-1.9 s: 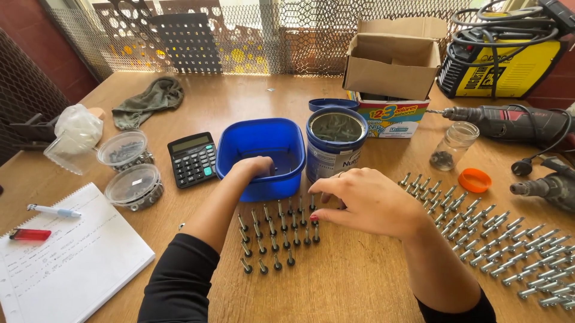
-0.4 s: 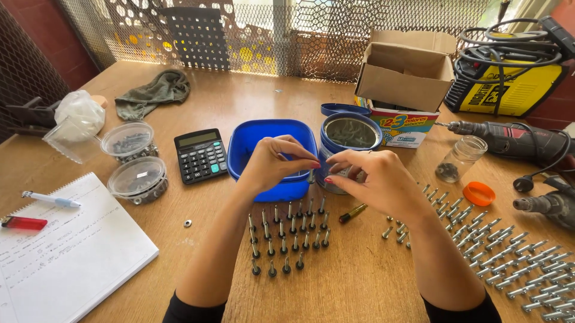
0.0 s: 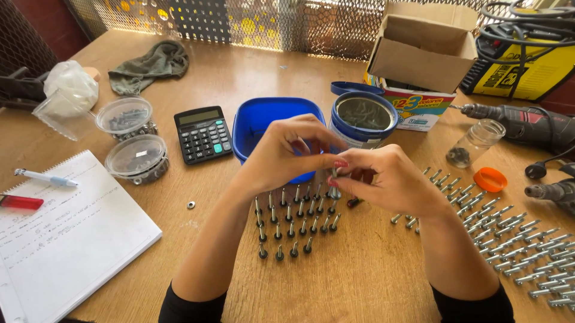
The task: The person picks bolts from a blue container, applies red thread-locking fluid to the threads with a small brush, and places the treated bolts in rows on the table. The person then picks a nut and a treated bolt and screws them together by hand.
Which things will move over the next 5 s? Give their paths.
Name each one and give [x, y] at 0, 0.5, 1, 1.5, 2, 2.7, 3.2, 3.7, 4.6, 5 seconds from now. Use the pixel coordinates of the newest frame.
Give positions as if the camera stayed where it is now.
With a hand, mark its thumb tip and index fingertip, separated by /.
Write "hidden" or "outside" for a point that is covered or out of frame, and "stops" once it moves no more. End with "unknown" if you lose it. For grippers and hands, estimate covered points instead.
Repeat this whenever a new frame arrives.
silver bolt with washer: [333, 184] [327, 239] [317, 244] [323, 242] [327, 245] stops
silver bolt with washer: hidden hidden hidden hidden hidden hidden hidden [293, 125] [350, 126] [360, 210]
left hand: [348, 164]/[350, 143] [335, 163]/[339, 135] [333, 167]/[339, 145] [327, 157]/[330, 140] [291, 164]/[292, 154] [282, 171]/[285, 161] [277, 176]/[281, 168] [296, 119]/[294, 108] [331, 118]/[318, 111] [323, 110]/[319, 101]
right hand: [334, 186]/[329, 172] [326, 232]/[324, 235] [322, 238]/[320, 238] [335, 237]/[337, 233] [365, 206]/[362, 196] [376, 201]/[374, 188] [375, 200]/[369, 182] [370, 191]/[361, 172] [366, 143]/[362, 135] [379, 213]/[374, 210]

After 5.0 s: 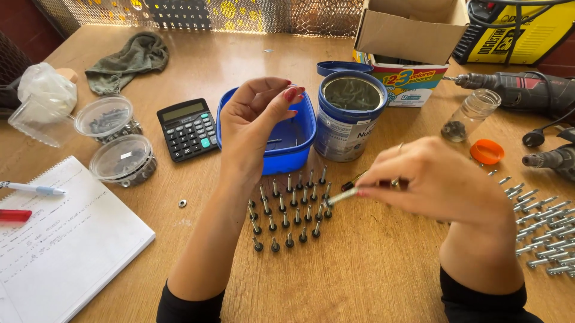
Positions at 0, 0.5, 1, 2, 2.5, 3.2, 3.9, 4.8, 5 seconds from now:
silver bolt with washer: [342, 196] [329, 229] [327, 231] stops
silver bolt with washer: hidden hidden hidden hidden [281, 143] [338, 154] [342, 216] [339, 230] [338, 230]
left hand: [292, 94]/[289, 85] [299, 103]/[297, 92] [298, 106]/[295, 96] [279, 159]/[281, 152] [281, 138]/[281, 134] [330, 149]/[333, 142] [339, 165]/[338, 148] [327, 154]/[326, 145] [297, 137]/[300, 131]
right hand: [361, 198]/[356, 195] [337, 221]/[346, 221] [334, 224]/[341, 223] [381, 182]/[386, 179] [370, 182]/[376, 179] [347, 157]/[342, 134] [347, 214]/[352, 212] [346, 229]/[350, 220] [364, 208]/[368, 200]

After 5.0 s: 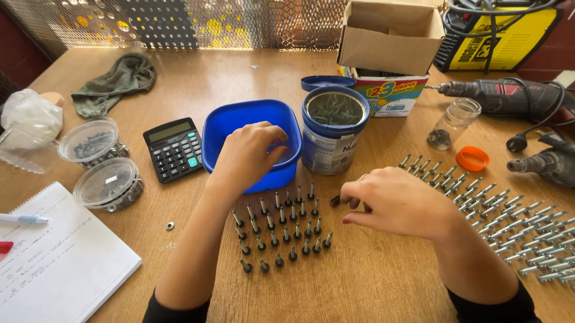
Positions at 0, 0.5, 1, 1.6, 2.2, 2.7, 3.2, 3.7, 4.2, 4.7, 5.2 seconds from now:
silver bolt with washer: hidden hidden hidden hidden [309, 142] [322, 133] [328, 189] stops
left hand: [280, 148]/[283, 143] [264, 163]/[262, 169] [260, 158]/[262, 157] [259, 152]/[259, 152] [299, 138]/[297, 125] [285, 123]/[287, 115] [247, 157]/[245, 152] [248, 169]/[252, 162] [251, 174]/[258, 165] [255, 171]/[264, 166] [260, 145]/[256, 142]
right hand: [348, 216]/[352, 208] [362, 211]/[360, 178] [373, 211]/[369, 176] [360, 207]/[359, 177] [317, 160]/[312, 147] [343, 128]/[340, 123] [332, 183]/[326, 183] [327, 182]/[321, 184] [339, 181]/[334, 176] [348, 172]/[341, 162] [346, 166]/[339, 156]

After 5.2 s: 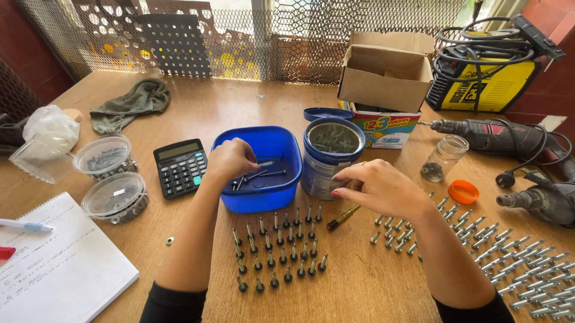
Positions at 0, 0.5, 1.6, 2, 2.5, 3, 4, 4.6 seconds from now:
silver bolt with washer: [264, 164] [313, 172] [324, 226] stops
silver bolt with washer: hidden hidden hidden hidden hidden hidden [315, 157] [339, 165]
left hand: [260, 168]/[257, 164] [298, 184]/[298, 174] [255, 169]/[261, 163] [256, 176]/[261, 171] [274, 162]/[278, 158] [273, 160]/[274, 158] [316, 166]/[299, 146] [299, 162]/[302, 149]
right hand: [340, 190]/[334, 180] [335, 171]/[330, 157] [330, 221]/[329, 221] [333, 223]/[329, 221] [347, 203]/[345, 195] [345, 204]/[345, 194] [326, 182]/[320, 167] [354, 173]/[346, 165]

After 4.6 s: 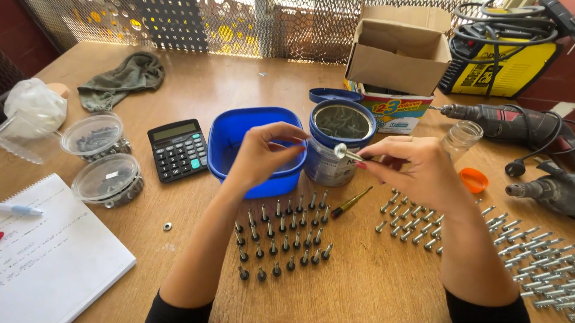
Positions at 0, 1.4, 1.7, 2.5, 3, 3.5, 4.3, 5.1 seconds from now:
blue plastic container: [257, 151] [257, 151] [257, 151] [257, 151] [257, 151] [257, 151] [254, 132] [255, 142]
silver bolt with washer: [351, 155] [330, 234] stops
silver bolt with washer: hidden hidden hidden [295, 136] [320, 164] [360, 231] [340, 254] [341, 255]
left hand: [305, 150]/[308, 136] [274, 185]/[279, 174] [248, 182]/[257, 178] [295, 140]/[292, 126] [321, 169]/[318, 152] [251, 128]/[242, 121] [211, 130]/[204, 134] [214, 139]/[210, 147]
right hand: [366, 164]/[358, 155] [338, 230]/[339, 230] [342, 223]/[347, 218] [339, 180]/[332, 166] [332, 178]/[328, 169] [365, 233]/[360, 228] [348, 252]/[351, 253] [366, 239]/[368, 234]

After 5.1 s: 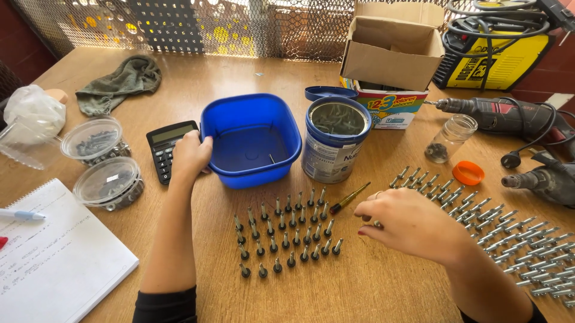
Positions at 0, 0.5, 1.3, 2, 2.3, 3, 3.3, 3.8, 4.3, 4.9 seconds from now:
silver bolt with washer: hidden hidden hidden hidden hidden [305, 144] [310, 150] [345, 186] [335, 197] [337, 198]
small brush: [349, 198] [349, 198] [356, 192] [361, 190] stops
left hand: [211, 139]/[207, 146] [207, 143]/[190, 140] [277, 163]/[279, 154] [269, 155]/[272, 155] [265, 157]/[269, 155] [315, 152]/[311, 138] [322, 159]/[319, 142] [253, 153]/[258, 143] [254, 172]/[261, 166] [255, 171]/[257, 163]
right hand: [362, 230]/[365, 225] [352, 211]/[352, 201] [349, 202]/[354, 194] [365, 194]/[365, 177] [372, 193]/[370, 178] [318, 164]/[314, 148] [329, 155]/[326, 147] [349, 179]/[341, 180] [340, 190]/[336, 190] [354, 176]/[347, 170]

